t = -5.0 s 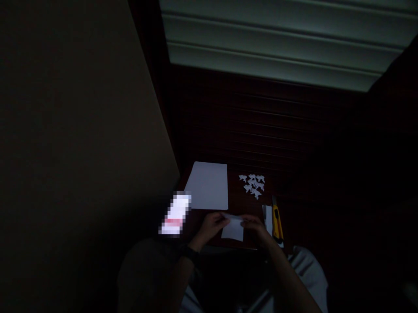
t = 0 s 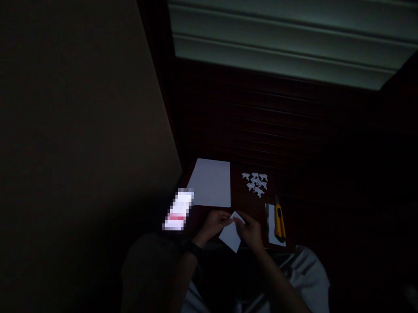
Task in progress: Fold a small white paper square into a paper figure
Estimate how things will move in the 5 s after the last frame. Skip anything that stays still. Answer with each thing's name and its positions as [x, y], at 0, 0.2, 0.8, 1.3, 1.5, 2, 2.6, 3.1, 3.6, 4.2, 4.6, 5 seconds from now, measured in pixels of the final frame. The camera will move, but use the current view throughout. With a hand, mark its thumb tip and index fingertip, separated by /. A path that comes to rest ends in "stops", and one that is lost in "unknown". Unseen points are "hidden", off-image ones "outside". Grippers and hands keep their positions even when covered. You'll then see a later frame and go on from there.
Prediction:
right hand: [238, 219]/[237, 212] [238, 219]/[237, 213] [240, 219]/[234, 219] [239, 221]/[234, 218] [238, 224]/[234, 219] [239, 228]/[236, 218] [240, 227]/[237, 219] [234, 218]/[233, 218] [233, 213]/[234, 215] [237, 213]/[238, 218] [237, 217]/[239, 221] [235, 221]/[240, 227]

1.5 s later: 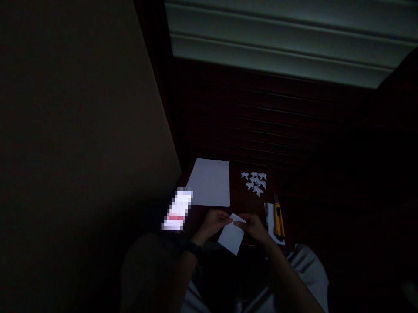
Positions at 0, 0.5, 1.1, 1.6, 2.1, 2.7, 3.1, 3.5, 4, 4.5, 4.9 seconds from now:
right hand: [238, 224]/[234, 218] [238, 227]/[235, 218] [239, 227]/[237, 219] [233, 217]/[232, 218] [232, 213]/[233, 214] [236, 213]/[237, 217] [236, 216]/[238, 221] [235, 220]/[240, 226] [237, 219]/[240, 225] [239, 219]/[241, 223] [240, 220]/[239, 223]

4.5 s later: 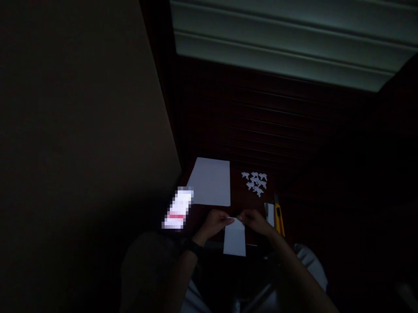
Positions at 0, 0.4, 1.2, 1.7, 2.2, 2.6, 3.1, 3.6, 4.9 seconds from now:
small white paper square: [234, 237] [231, 235] [234, 225] [235, 225] [234, 223] [236, 222] [236, 225] [236, 229] [236, 224]
left hand: [234, 220]/[233, 223] [230, 215]/[230, 222] [230, 216]/[231, 218] [227, 216]/[230, 213] [230, 217]/[231, 210] [231, 219]/[230, 215] [233, 220]/[231, 220] [233, 216]/[232, 222] [234, 225]/[233, 215]
right hand: [240, 218]/[241, 223] [241, 220]/[240, 223] [241, 217]/[242, 217] [243, 218]/[240, 215] [240, 221]/[237, 210] [240, 219]/[239, 216] [241, 214]/[240, 218] [239, 216]/[238, 222] [241, 218]/[241, 208]

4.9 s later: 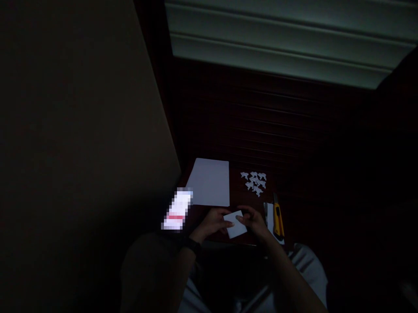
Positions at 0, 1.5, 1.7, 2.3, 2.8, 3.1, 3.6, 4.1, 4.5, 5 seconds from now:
left hand: [233, 225]/[233, 215] [233, 219]/[235, 225] [235, 225]/[234, 229] [236, 234]/[235, 229] [235, 232]/[233, 220] [235, 232]/[233, 218] [234, 232]/[233, 218] [235, 228]/[234, 210] [227, 210]/[230, 213] [226, 211]/[229, 211]
right hand: [241, 218]/[240, 208] [242, 213]/[241, 216] [242, 212]/[241, 216] [237, 218]/[237, 216] [239, 215]/[239, 211] [238, 224]/[238, 210] [241, 218]/[239, 207] [244, 213]/[241, 209] [244, 222]/[242, 206] [246, 236]/[239, 214]

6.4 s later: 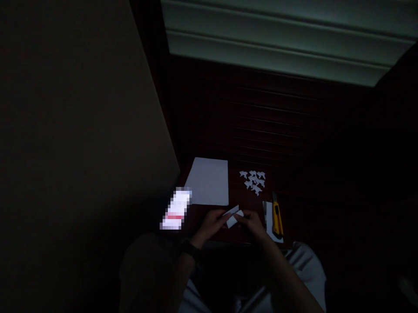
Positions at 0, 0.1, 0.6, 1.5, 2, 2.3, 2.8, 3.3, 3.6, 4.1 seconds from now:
small white paper square: [233, 217] [233, 217] [232, 218] [230, 222] [230, 228] [228, 218] stops
left hand: [231, 215]/[233, 216] [231, 216]/[233, 217] [232, 219]/[233, 213] [231, 219]/[228, 211] [231, 224]/[228, 219] [229, 216]/[224, 215] [228, 213]/[227, 210] stops
right hand: [238, 216]/[236, 218] [237, 216]/[236, 218] [239, 212]/[239, 213] [236, 209]/[235, 205] [230, 216]/[231, 208] [231, 214]/[233, 207] [238, 213]/[234, 209] [235, 218]/[235, 205] [236, 216]/[234, 209] [235, 218]/[233, 210]

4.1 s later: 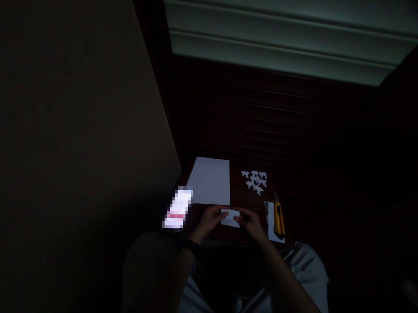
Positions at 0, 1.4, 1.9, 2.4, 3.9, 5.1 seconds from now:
small white paper square: [231, 218] [228, 212] [225, 213] [225, 209] [222, 207] [217, 208]
left hand: [228, 213]/[230, 208] [228, 218]/[228, 208] [229, 218]/[232, 210] [228, 216]/[232, 206] [218, 206]/[222, 204] [212, 205]/[216, 204]
right hand: [237, 218]/[235, 210] [234, 216]/[236, 205] [230, 216]/[228, 208] [230, 214]/[229, 210] [227, 213]/[223, 206] [226, 214]/[218, 208]

